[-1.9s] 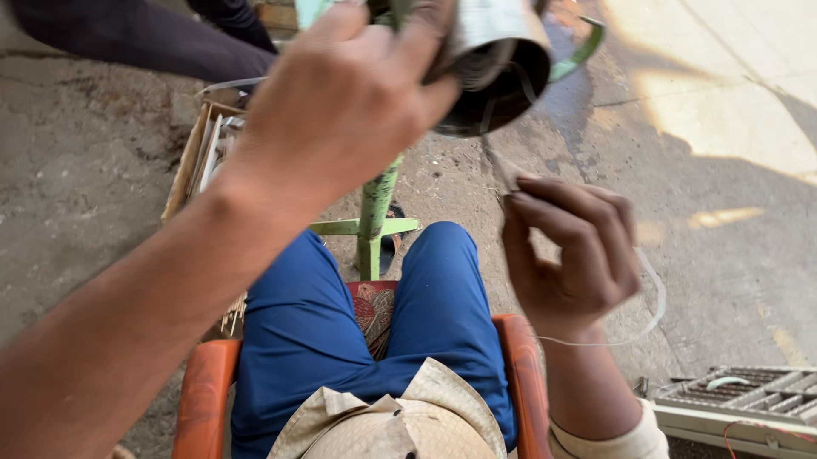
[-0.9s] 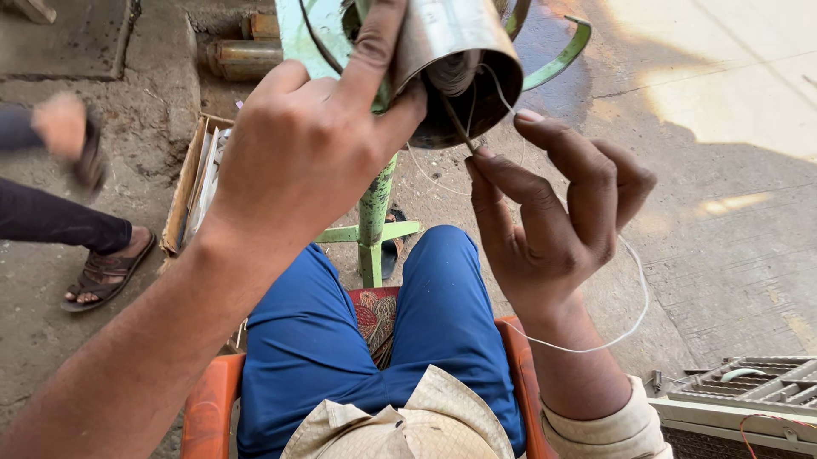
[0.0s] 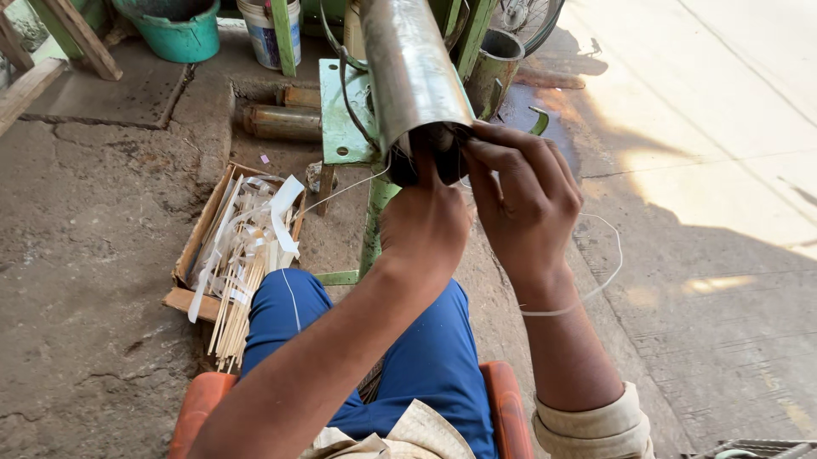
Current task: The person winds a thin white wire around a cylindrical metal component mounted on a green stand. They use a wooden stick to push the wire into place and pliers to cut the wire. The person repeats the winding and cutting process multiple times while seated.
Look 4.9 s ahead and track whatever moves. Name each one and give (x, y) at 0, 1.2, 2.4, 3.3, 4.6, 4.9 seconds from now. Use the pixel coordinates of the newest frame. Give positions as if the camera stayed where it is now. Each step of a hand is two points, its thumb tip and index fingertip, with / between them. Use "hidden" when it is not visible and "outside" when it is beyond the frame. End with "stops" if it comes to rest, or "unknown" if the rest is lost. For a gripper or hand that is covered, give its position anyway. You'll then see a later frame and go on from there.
metal cylinder housing: (415, 77) (411, 79) (395, 22) (384, 16) stops
thin white wire: (620, 255) (586, 275) (569, 262) (575, 254) (523, 221) (531, 213)
left hand: (453, 200)/(440, 188) (402, 236)/(395, 234) outside/(514, 56) outside/(518, 73) outside/(515, 92) (566, 9)/(512, 101)
right hand: (471, 148)/(473, 144) (434, 149)/(434, 135) (428, 181)/(417, 153) (441, 148)/(440, 145) (418, 137)/(420, 132) (417, 136)/(413, 122)

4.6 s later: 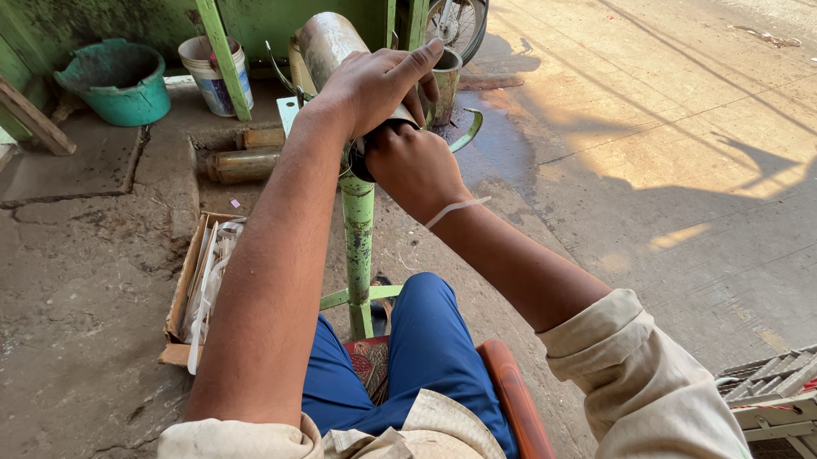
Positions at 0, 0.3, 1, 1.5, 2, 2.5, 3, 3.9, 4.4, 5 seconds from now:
metal cylinder housing: (337, 54) (335, 56) (349, 48) (375, 91) (378, 98) (390, 124) stops
long wooden stick: hidden hidden hidden hidden hidden hidden outside outside outside (225, 409)
thin white wire: (479, 201) (483, 193) (470, 220) (545, 249) stops
left hand: (467, 25)/(448, 99) (467, 32)/(447, 106) (456, 36)/(440, 82) (379, 148)/(354, 78) (372, 143)/(360, 89) (345, 201)/(302, 147) outside outside outside (206, 417)/(217, 404)
right hand: (378, 149)/(378, 145) (376, 148)/(371, 137) (372, 164)/(373, 152) (422, 182)/(442, 144) (408, 124)/(417, 98) (437, 198)/(452, 166) (461, 341)/(470, 329) (434, 329)/(439, 332) (447, 328)/(448, 333) (377, 413)/(352, 393)

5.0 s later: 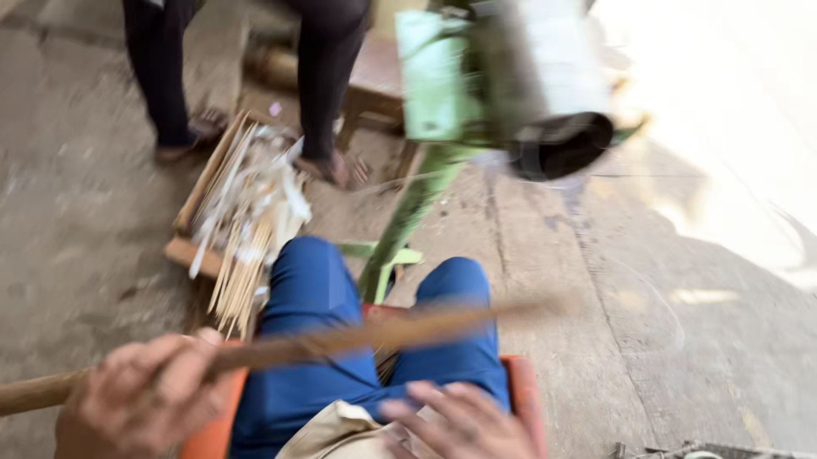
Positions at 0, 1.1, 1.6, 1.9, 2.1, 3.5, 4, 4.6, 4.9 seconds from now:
metal cylinder housing: (549, 77) (543, 50) (545, 50) (544, 49) (546, 49) (544, 63) (542, 64) (537, 50) (536, 50)
long wooden stick: (243, 357) (695, 365) (708, 355) (718, 348) (725, 344) (735, 249) (726, 239) (706, 288) (706, 293)
left hand: (223, 364)/(240, 355) (509, 128)/(530, 38) (514, 133)/(542, 41) (515, 134)/(547, 37) (514, 128)/(545, 41) (515, 131)/(539, 51) (516, 133)/(531, 46) (513, 126)/(537, 40) (511, 124)/(535, 37)
right hand: (415, 423)/(397, 397) outside unknown

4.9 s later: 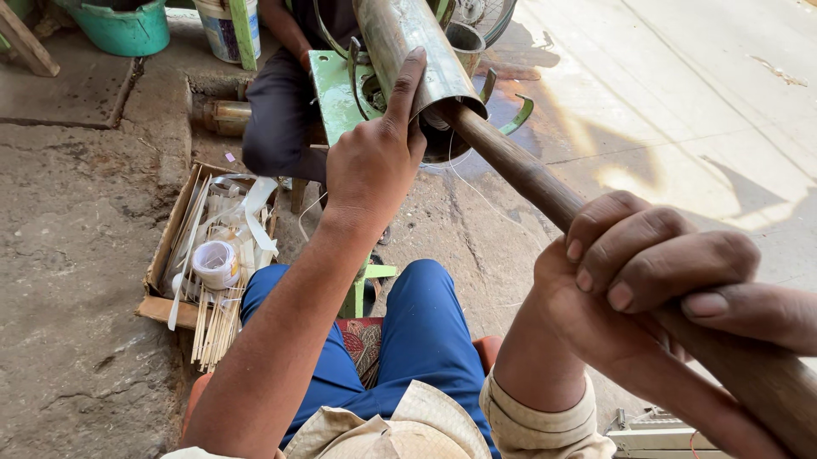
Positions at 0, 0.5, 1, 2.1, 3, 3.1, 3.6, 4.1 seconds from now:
metal cylinder housing: (421, 64) (422, 63) (418, 63) (416, 51) (430, 54) (429, 56) (439, 73) (442, 72)
long wooden stick: (600, 236) (598, 217) (611, 172) (638, 291) (630, 269) (629, 267) (601, 227) (619, 215)
left hand: (417, 128)/(410, 54) (419, 126)/(409, 58) (423, 130)/(405, 58) (417, 129)/(406, 51) (423, 112)/(445, 53) (425, 115)/(444, 55) (416, 108)/(439, 60) (414, 113)/(439, 61)
right hand: outside/(698, 302) outside/(717, 272) outside/(745, 216) outside unknown

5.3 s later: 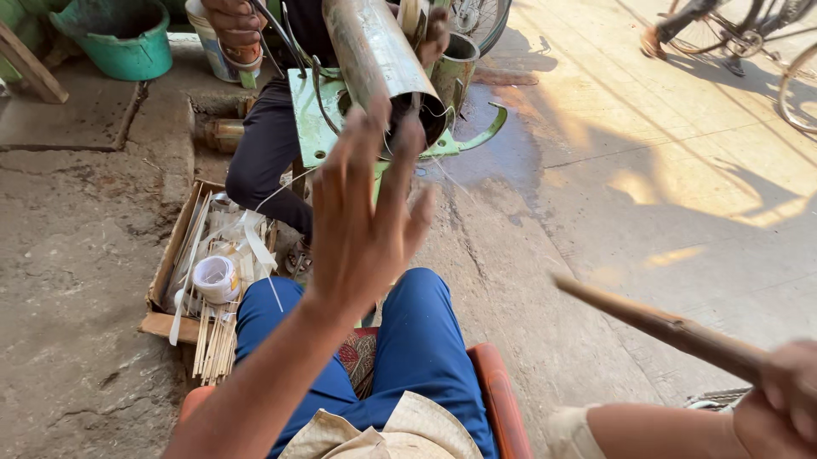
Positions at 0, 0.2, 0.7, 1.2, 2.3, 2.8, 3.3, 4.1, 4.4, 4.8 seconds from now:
metal cylinder housing: (380, 66) (380, 66) (380, 66) (380, 66) (402, 80) stops
long wooden stick: (709, 344) (609, 301) (585, 341) (487, 320) (549, 321) (495, 262) (498, 268) (493, 264) (497, 259) (500, 266)
left hand: (430, 187)/(409, 134) (495, 321)/(524, 312) (486, 349)/(462, 289) (369, 129)/(296, 54) (399, 148)/(373, 80) (398, 158)/(373, 92) (398, 158)/(374, 91) (398, 152)/(374, 86) stops
right hand: outside (588, 315)/(619, 296) (524, 423)/(530, 342) (477, 327)/(497, 305) (670, 400)/(618, 433) (519, 318)/(496, 303) (527, 319)/(505, 312) (509, 293)/(490, 287) (529, 292)/(514, 291) (546, 328)/(519, 322)

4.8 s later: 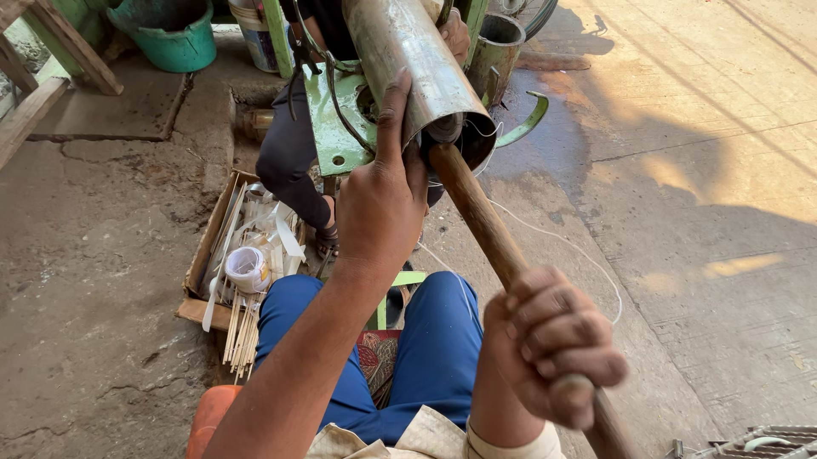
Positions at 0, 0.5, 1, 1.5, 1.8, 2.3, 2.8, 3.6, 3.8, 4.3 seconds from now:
long wooden stick: (530, 300) (531, 290) (531, 287) (526, 288) (553, 297) (570, 295) (554, 292) (558, 292) (531, 289) (538, 293)
right hand: (583, 384)/(550, 368) (564, 337)/(540, 326) (541, 315)/(520, 304) (522, 288)/(506, 278) (615, 370)/(578, 352) (635, 379)/(601, 361) (593, 340)/(568, 337) (618, 386)/(585, 360) (508, 235)/(500, 240) (577, 368)/(554, 352)

